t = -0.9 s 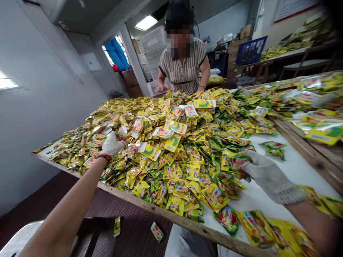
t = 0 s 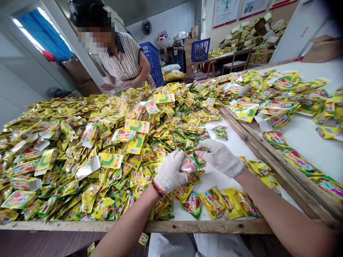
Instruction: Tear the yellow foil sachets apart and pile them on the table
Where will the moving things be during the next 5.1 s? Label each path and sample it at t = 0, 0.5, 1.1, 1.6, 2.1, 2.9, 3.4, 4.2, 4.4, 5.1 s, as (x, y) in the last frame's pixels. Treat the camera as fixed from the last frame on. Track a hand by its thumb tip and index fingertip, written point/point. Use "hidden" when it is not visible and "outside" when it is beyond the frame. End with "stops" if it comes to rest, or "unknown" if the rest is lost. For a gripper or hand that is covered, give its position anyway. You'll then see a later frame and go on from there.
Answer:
small yellow carton: (188, 164) (187, 160) (188, 162) (203, 126) hidden hidden hidden hidden hidden hidden
bunch of yellow and green sachets: hidden hidden hidden hidden (184, 157) (187, 151) (190, 161) (188, 160) (193, 157) (198, 150)
small yellow carton: (136, 143) (136, 143) (136, 143) (136, 143) (136, 143) (136, 143) (136, 143) (136, 143) (136, 141) (181, 153)
left hand: (187, 174)/(186, 159) (187, 169)/(185, 154) (187, 165)/(185, 150) (184, 154)/(182, 151) (172, 152)/(170, 154) (178, 153)/(172, 154) (192, 166)/(185, 163) (174, 153)/(169, 153) (142, 150)/(132, 140) (183, 163)/(176, 146)
right hand: (197, 152)/(196, 152) (197, 152)/(194, 153) (188, 161)/(196, 164) (214, 132)/(212, 139) (195, 171)/(193, 164) (191, 150)/(197, 153) (197, 163)/(199, 167) (189, 158)/(189, 155) (193, 156)/(191, 151) (195, 147)/(194, 144)

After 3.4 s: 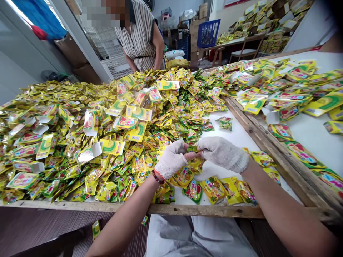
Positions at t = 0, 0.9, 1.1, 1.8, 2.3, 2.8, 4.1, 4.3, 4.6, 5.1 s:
bunch of yellow and green sachets: (193, 150) (191, 149) (196, 146) (202, 140) (199, 146) hidden hidden hidden hidden hidden
small yellow carton: (138, 131) (138, 131) (137, 129) (184, 142) (187, 151) (186, 147) (184, 144) (185, 144) (290, 58) hidden
left hand: (196, 154)/(188, 152) (177, 141)/(171, 142) (144, 137)/(133, 127) (185, 152)/(179, 135) (181, 158)/(186, 145) (180, 155)/(183, 139) (184, 145)/(178, 143) (185, 144)/(178, 142) (176, 147)/(181, 140) (178, 141)/(173, 137)
right hand: (199, 152)/(202, 156) (192, 147)/(192, 144) (196, 145)/(195, 140) (199, 136)/(198, 133) (197, 145)/(196, 145) (198, 145)/(195, 147) (192, 144)/(195, 148) (189, 149)/(194, 152) (235, 114)/(230, 114) (199, 162)/(196, 157)

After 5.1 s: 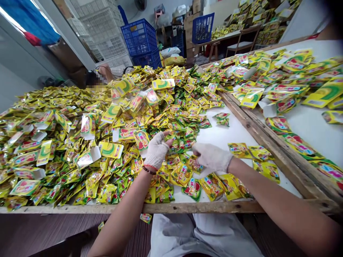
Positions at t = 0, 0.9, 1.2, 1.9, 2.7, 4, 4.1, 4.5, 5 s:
bunch of yellow and green sachets: hidden (186, 139) (194, 141) (189, 146) (196, 141) hidden hidden hidden hidden
small yellow carton: (142, 141) (142, 141) (142, 141) (142, 141) (177, 145) (179, 142) (181, 143) (335, 24) hidden
left hand: (174, 140)/(170, 136) (182, 141)/(173, 142) (179, 141)/(177, 137) (180, 144)/(181, 144) (179, 154)/(173, 139) (182, 146)/(173, 139) (183, 145)/(175, 143) (179, 137)/(176, 140) (183, 155)/(174, 153)
right hand: (197, 160)/(194, 155) (183, 143)/(184, 144) (193, 144)/(195, 147) (188, 144)/(187, 142) (192, 139)/(192, 138) (187, 143)/(195, 147) (187, 144)/(198, 149) (235, 105)/(230, 107) (192, 143)/(196, 142)

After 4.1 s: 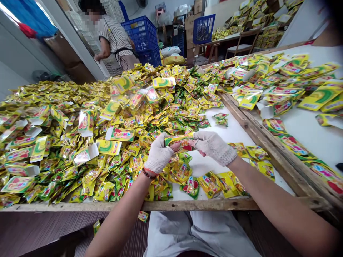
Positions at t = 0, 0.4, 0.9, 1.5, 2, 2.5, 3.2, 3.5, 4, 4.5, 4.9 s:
small yellow carton: (181, 141) (334, 29) hidden hidden hidden hidden hidden hidden hidden hidden hidden
bunch of yellow and green sachets: hidden hidden (186, 143) (201, 133) (183, 145) (189, 142) (192, 142) (191, 146) (189, 145) hidden hidden
small yellow carton: (121, 134) (121, 134) (121, 134) (121, 134) (121, 134) (119, 127) (176, 145) (176, 149) (181, 151) (183, 150) (181, 145)
left hand: (183, 144)/(175, 141) (179, 136)/(176, 139) (183, 154)/(173, 152) (180, 156)/(177, 155) (188, 148)/(178, 147) (129, 141)/(132, 128) (180, 154)/(175, 135) (175, 155)/(173, 143) (178, 157)/(177, 143) (184, 158)/(180, 141) (183, 147)/(178, 145)
right hand: (186, 143)/(197, 148) (235, 105)/(229, 107) (191, 142)/(195, 142) (197, 134)/(199, 133) (186, 144)/(186, 140) (187, 140)/(187, 138) (190, 138)/(188, 138) (188, 143)/(188, 143) (188, 144)/(192, 147) (183, 153)/(190, 156) (187, 145)/(192, 149)

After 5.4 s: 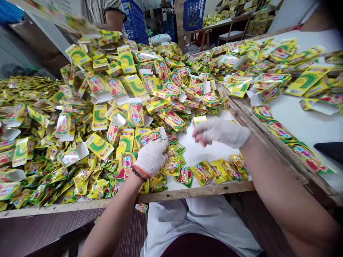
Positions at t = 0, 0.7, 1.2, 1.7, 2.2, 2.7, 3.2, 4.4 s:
bunch of yellow and green sachets: (203, 173) (196, 148) (195, 132) (184, 137) (183, 140) (190, 126) (189, 135) hidden
small yellow carton: (152, 137) (152, 137) (152, 137) (152, 137) (159, 137) (165, 137) (179, 140) (183, 122)
left hand: (167, 152)/(168, 150) (169, 150)/(169, 147) (182, 159)/(178, 156) (177, 137)/(172, 141) (180, 138)/(170, 135) (165, 145)/(161, 133) (180, 150)/(177, 136) (170, 142)/(164, 137)
right hand: (203, 138)/(198, 138) (199, 144)/(202, 145) (198, 130)/(203, 131) (188, 134)/(193, 136) (183, 136)/(182, 133) (188, 125)/(187, 120) (188, 133)/(186, 131) (200, 116)/(200, 121)

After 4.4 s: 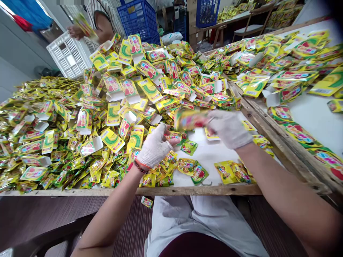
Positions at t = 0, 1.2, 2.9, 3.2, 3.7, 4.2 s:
bunch of yellow and green sachets: hidden (183, 133) (194, 139) hidden hidden hidden
small yellow carton: hidden hidden (183, 144) (184, 141) (184, 142) (183, 137)
left hand: (178, 139)/(171, 134) (186, 134)/(179, 133) (183, 152)/(182, 138) (184, 150)/(181, 136) (184, 150)/(182, 134) (184, 138)/(180, 138)
right hand: (209, 115)/(209, 120) (187, 133)/(187, 124) (192, 137)/(196, 138) (191, 131)/(196, 134) (190, 142)/(190, 144) (188, 135)/(197, 140)

